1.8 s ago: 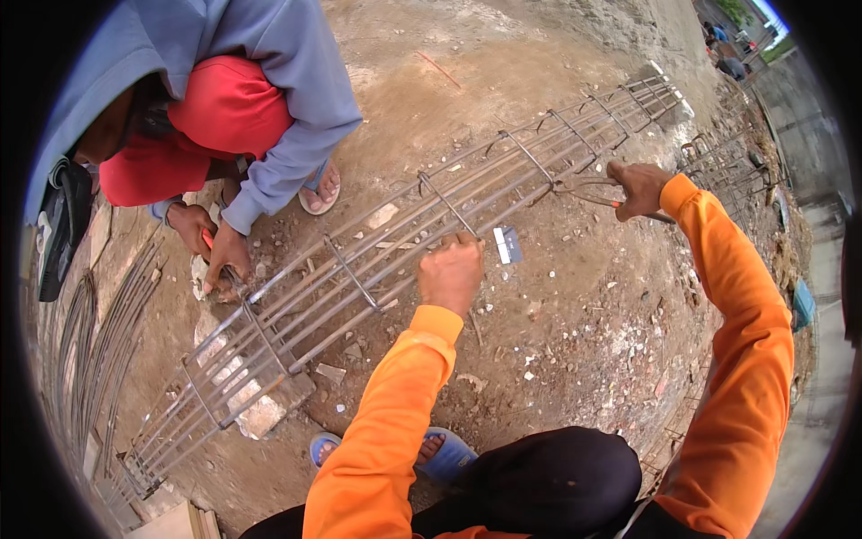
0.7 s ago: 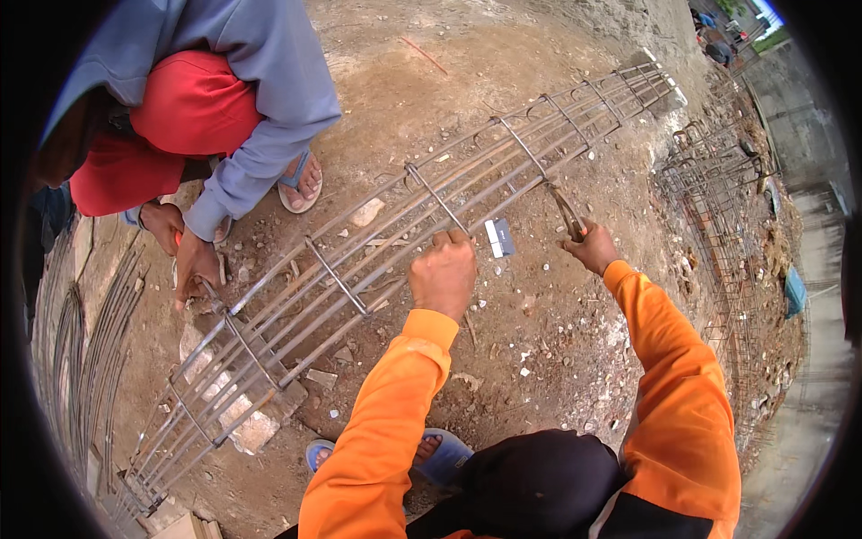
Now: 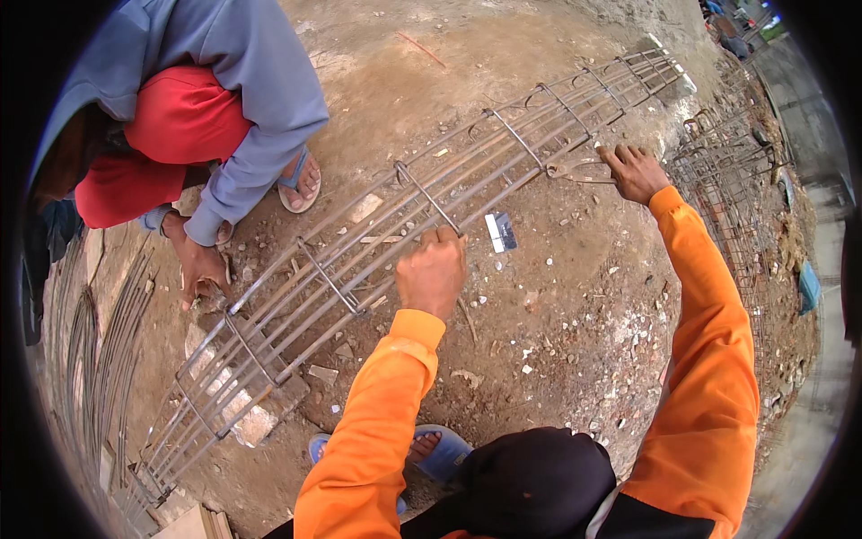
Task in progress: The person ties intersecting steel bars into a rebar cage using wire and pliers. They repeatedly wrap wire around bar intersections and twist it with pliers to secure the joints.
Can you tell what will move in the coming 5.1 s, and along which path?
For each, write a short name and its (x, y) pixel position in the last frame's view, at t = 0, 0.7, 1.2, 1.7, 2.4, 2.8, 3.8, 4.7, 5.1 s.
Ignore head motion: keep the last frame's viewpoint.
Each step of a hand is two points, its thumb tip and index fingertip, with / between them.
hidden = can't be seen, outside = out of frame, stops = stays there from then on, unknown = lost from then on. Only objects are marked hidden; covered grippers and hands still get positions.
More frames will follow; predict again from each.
long steel pincer pliers: (585, 170) (542, 213) (556, 216) (549, 213) (516, 213) (525, 226) (195, 380) (207, 412) (207, 412)
rectangular steel stirrup: hidden hidden hidden hidden hidden hidden hidden (151, 471) (169, 432)
thin tie wire: hidden hidden hidden hidden hidden hidden (184, 514) (258, 483) (293, 466)
left hand: (461, 241)/(438, 247) (446, 241)/(424, 245) (444, 243)/(421, 245) (438, 243)/(417, 242) (446, 241)/(418, 245) (452, 245)/(422, 234) (182, 516)/(183, 501) (159, 479)/(155, 478) (181, 449)/(178, 445)
right hand: (613, 174)/(598, 145) (539, 237)/(529, 236) (552, 243)/(563, 230) (527, 231)/(543, 228) (503, 231)/(512, 239) (497, 240)/(498, 242) (224, 413)/(199, 372) (260, 511)/(265, 487) (297, 474)/(294, 463)

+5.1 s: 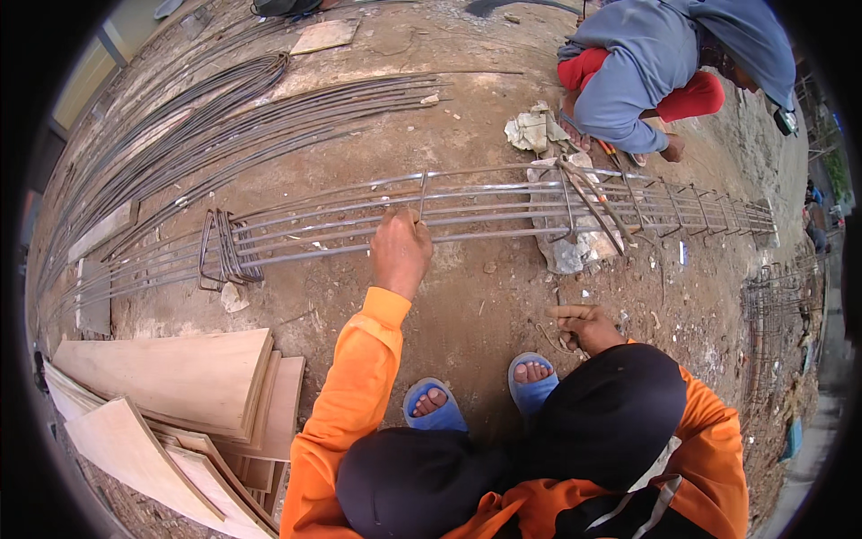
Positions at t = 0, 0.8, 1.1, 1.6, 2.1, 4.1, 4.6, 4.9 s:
rectangular steel stirrup: (423, 198) (459, 195) (462, 196) (464, 192) (440, 206) (466, 206) stops
thin tie wire: (554, 313) (474, 251) (459, 241) (455, 239) (442, 247) (455, 252) (461, 242) (463, 243)
left hand: (412, 227)/(407, 221) (460, 251)/(458, 230) (460, 246)/(458, 223) (461, 246)/(461, 231) (428, 257)/(419, 239) (453, 249)/(450, 245) (452, 226)/(448, 229) (457, 244)/(458, 241)
right hand: (559, 320)/(548, 313) (483, 255)/(473, 248) (463, 244)/(454, 238) (451, 250)/(449, 237) (449, 252)/(447, 242) (447, 260)/(445, 250) (459, 252)/(460, 253) (461, 251)/(462, 251)

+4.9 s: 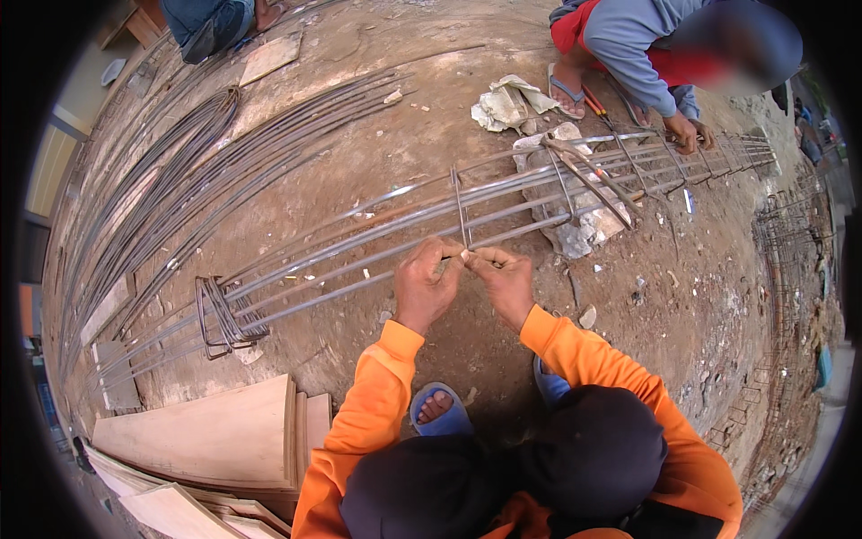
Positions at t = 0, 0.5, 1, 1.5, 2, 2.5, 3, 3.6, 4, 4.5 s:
long steel pincer pliers: (589, 178) (589, 178) (589, 178) (589, 178) (579, 278) (520, 284) (514, 285) (530, 205) (520, 217) (520, 217)
thin tie wire: (465, 252) (472, 270) (478, 248) (478, 257) (479, 265) (481, 266) (478, 269) (480, 317) (425, 303) (405, 380)
left hand: (459, 255)/(459, 252) (463, 279)/(473, 249) (476, 261)/(462, 248) (479, 266)/(483, 261) (478, 289)/(485, 271) (480, 292)/(485, 274) (479, 291)/(485, 276) (472, 308)/(476, 305) (331, 302)/(320, 295) (245, 314)/(239, 316)
right hand: (465, 259)/(465, 257) (473, 287)/(472, 275) (492, 233)/(495, 230) (615, 227)/(625, 175) (570, 314)/(559, 305) (541, 317)/(544, 310) (521, 323)/(532, 305) (535, 262)/(550, 212) (432, 320)/(422, 315) (411, 386)/(401, 381)

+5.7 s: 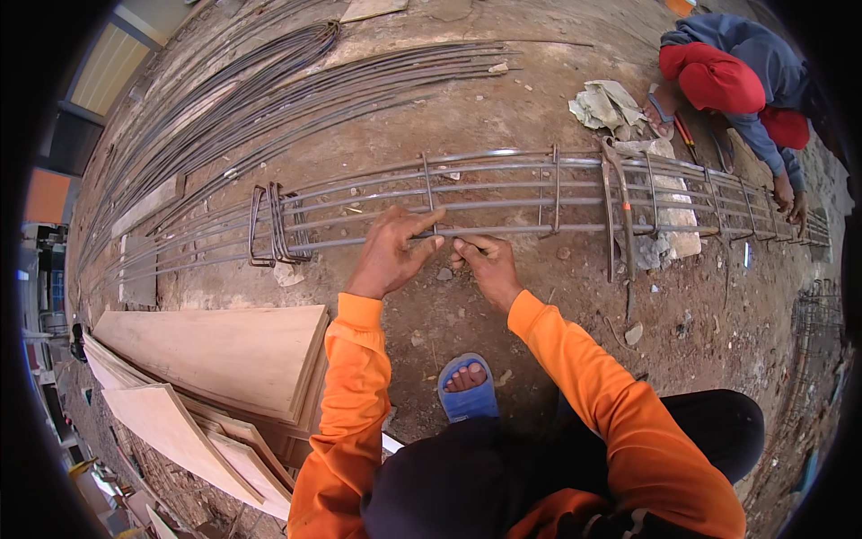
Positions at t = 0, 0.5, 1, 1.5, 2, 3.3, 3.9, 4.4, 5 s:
rectangular steel stirrup: (430, 190) (431, 191) (415, 202) (409, 205) (428, 192) stops
thin tie wire: (451, 239) (440, 237) (435, 241) (423, 243) (424, 238) (429, 240) (438, 244) (440, 237) (434, 246)
left hand: (441, 245)/(442, 211) (438, 244)/(440, 224) (429, 249)/(424, 228) (417, 241)/(421, 237) (417, 220)/(415, 222) (424, 232)/(419, 230) (434, 236)/(434, 224) (430, 219)/(426, 217) (423, 257)/(435, 240)
right hand: (457, 243)/(450, 238) (434, 244)/(432, 230) (435, 245)/(435, 228) (430, 249)/(432, 231) (424, 243)/(433, 226) (432, 241)/(431, 241) (438, 256)/(442, 246) (445, 242)/(440, 244) (434, 248)/(432, 247)

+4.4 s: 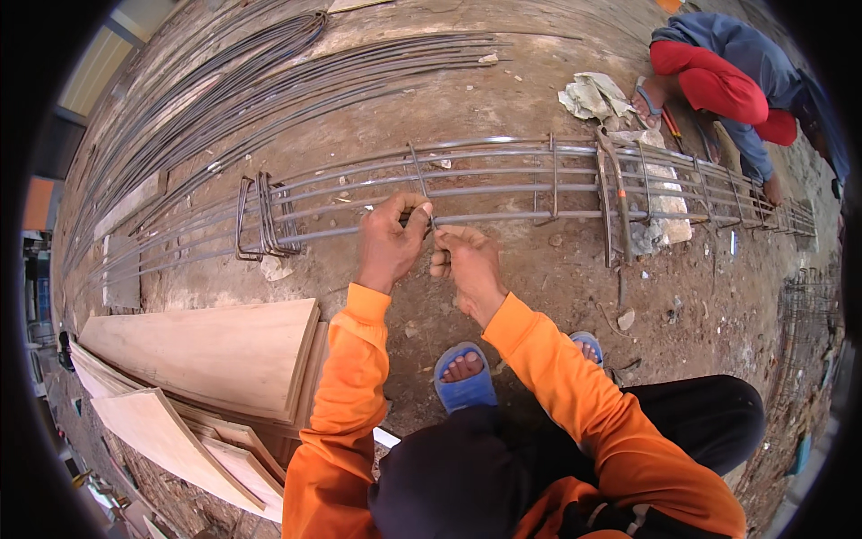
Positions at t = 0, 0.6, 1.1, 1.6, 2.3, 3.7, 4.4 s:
thin tie wire: (434, 225) (428, 234) (437, 230) (430, 225) (434, 233) (554, 286) (503, 165)
left hand: (423, 207)/(419, 205) (418, 245)/(429, 228) (427, 229)/(427, 215) (408, 209)/(404, 202) (424, 232)/(424, 233) (540, 265)/(540, 268) (504, 160)/(502, 181)
right hand: (438, 230)/(433, 233) (428, 237)/(424, 235) (442, 233)/(436, 234) (439, 225)/(433, 215) (444, 229)/(442, 234) (563, 295)/(561, 299) (589, 234)/(618, 184)

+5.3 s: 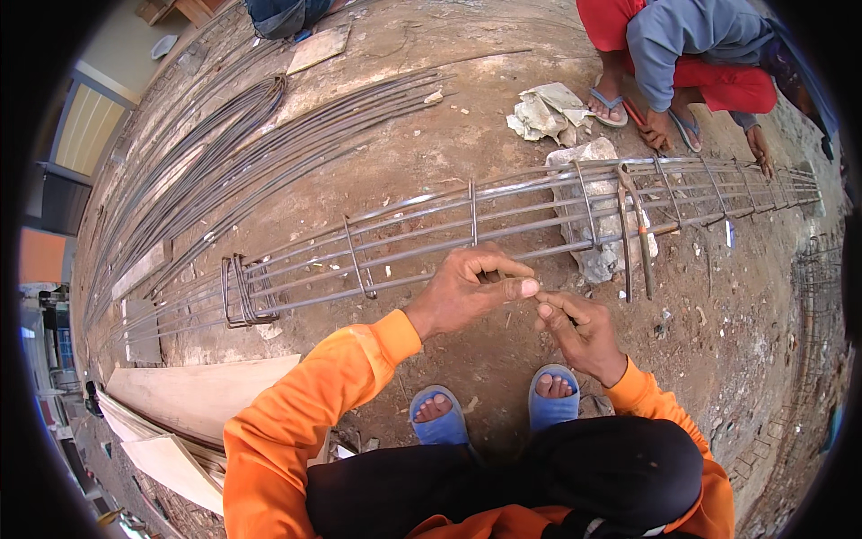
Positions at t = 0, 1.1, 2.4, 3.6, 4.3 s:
thin tie wire: (537, 292) (524, 313) (537, 252) (473, 224) (483, 208)
left hand: (520, 273)/(521, 260) (456, 199)/(446, 185) (472, 213)/(449, 234) (473, 206)/(475, 218) (479, 192)/(480, 208)
right hand: (540, 310)/(533, 298) (534, 321)/(532, 313) (547, 251)/(549, 246) (488, 247)/(478, 233) (486, 245)/(479, 217)

